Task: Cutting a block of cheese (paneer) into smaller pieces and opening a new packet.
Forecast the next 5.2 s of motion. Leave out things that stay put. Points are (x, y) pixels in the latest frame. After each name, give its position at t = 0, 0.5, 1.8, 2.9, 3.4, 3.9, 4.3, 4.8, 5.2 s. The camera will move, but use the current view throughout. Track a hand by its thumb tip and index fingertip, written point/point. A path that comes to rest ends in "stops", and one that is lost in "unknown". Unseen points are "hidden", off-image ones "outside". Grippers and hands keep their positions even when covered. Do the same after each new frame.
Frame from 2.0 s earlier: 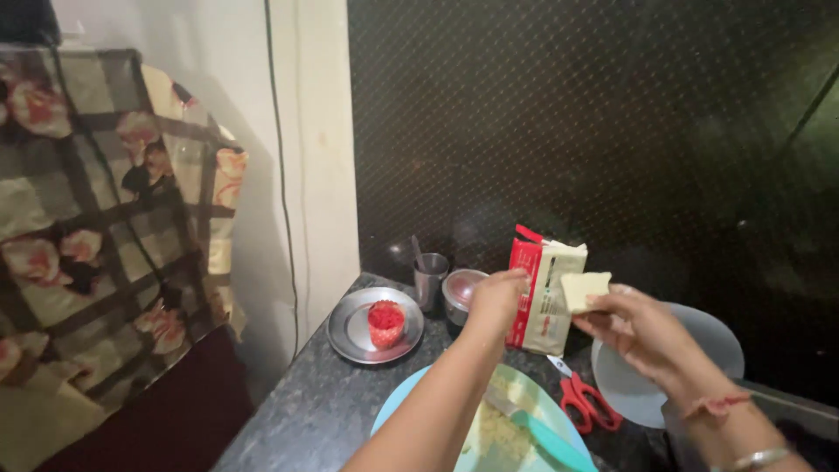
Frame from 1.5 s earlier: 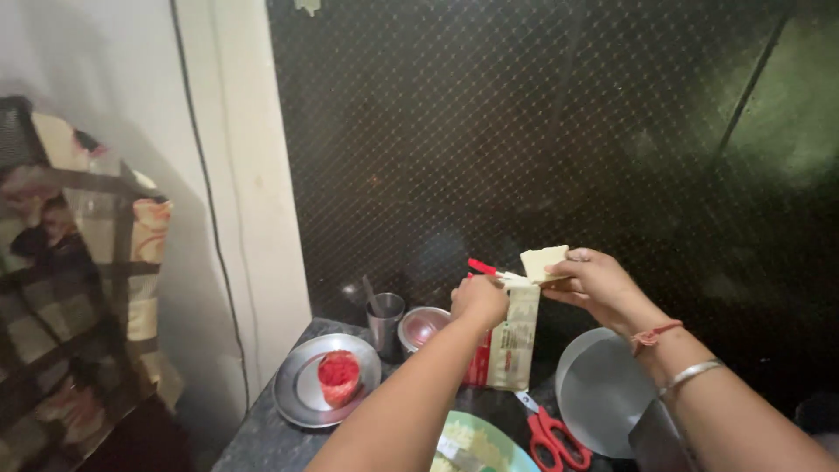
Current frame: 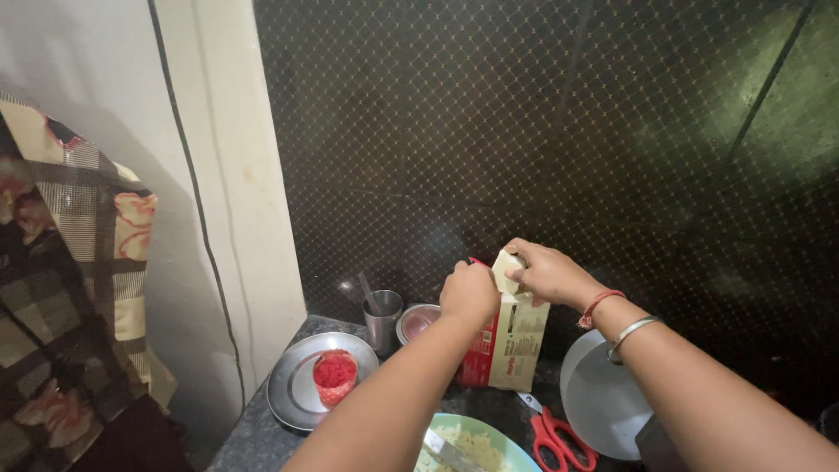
pale cream cheese block: (507, 271) (502, 271) (503, 273) (497, 280) (495, 275) (494, 277) (490, 271) (493, 278) (501, 281)
left hand: (490, 281)/(489, 281) (496, 285)/(494, 284) (494, 292)/(497, 291) (478, 288)/(482, 287) (481, 291)/(483, 285) (480, 295)/(481, 286) (481, 301)/(484, 291) (489, 316)/(495, 308) (487, 309)/(493, 304)
right hand: (507, 272)/(505, 254) (504, 273)/(493, 264) (503, 268)/(498, 265) (499, 276)/(490, 265) (494, 273)/(486, 263) (493, 277)/(490, 260) (492, 281)/(484, 261) (497, 286)/(488, 266) (500, 285)/(500, 263)

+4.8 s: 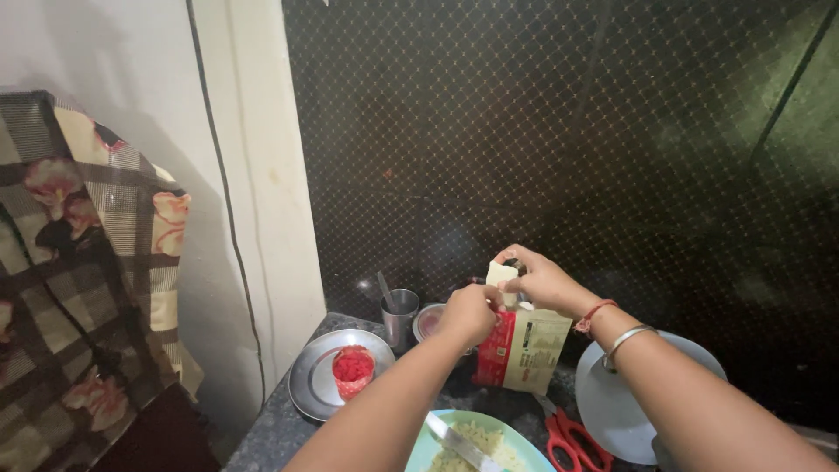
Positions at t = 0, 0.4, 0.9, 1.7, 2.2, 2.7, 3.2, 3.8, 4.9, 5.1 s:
pale cream cheese block: (501, 281) (509, 283) (514, 288) (515, 280) (520, 283) (514, 275) (515, 267) (504, 279) (527, 303) (522, 313)
red and cream packet: (520, 345) (522, 349) (524, 348) (519, 342) (523, 343) (519, 337) (519, 339) (518, 343) (514, 383) (518, 385)
left hand: (497, 319)/(503, 311) (495, 312)/(501, 306) (501, 321)/(502, 310) (505, 316)/(505, 306) (508, 318)/(512, 307) (499, 315)/(507, 305) (498, 317)/(507, 306) (489, 313)/(491, 304) (481, 327)/(478, 313) (479, 326)/(482, 309)
right hand: (505, 289)/(496, 268) (508, 287)/(508, 265) (514, 292)/(511, 274) (516, 282)/(520, 264) (526, 283)/(525, 268) (519, 277)/(517, 259) (521, 273)/(529, 248) (506, 283)/(497, 268) (529, 303)/(526, 285) (525, 311)/(527, 295)

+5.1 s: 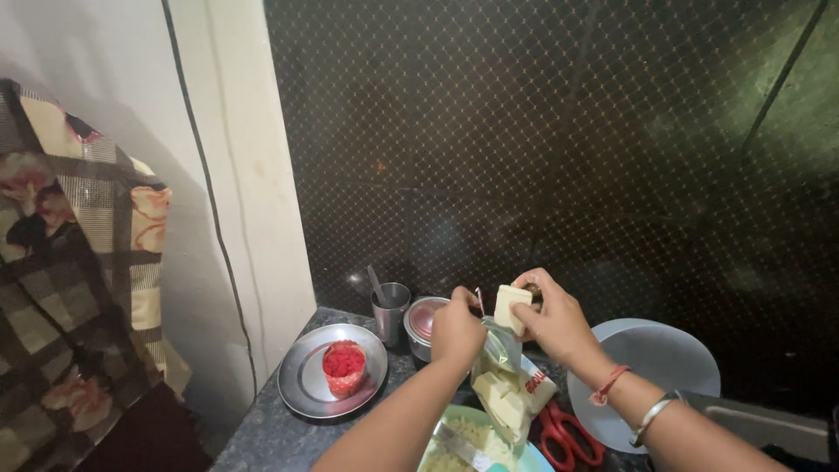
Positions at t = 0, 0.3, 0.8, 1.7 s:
pale cream cheese block: (511, 308) (499, 348) (492, 352) hidden
left hand: (469, 321)/(472, 304) (472, 318)/(467, 302) (478, 304)/(478, 296) (502, 312)/(495, 296)
right hand: (514, 306)/(517, 290) (499, 363)/(510, 341) (493, 361)/(510, 348) (489, 367)/(486, 336)

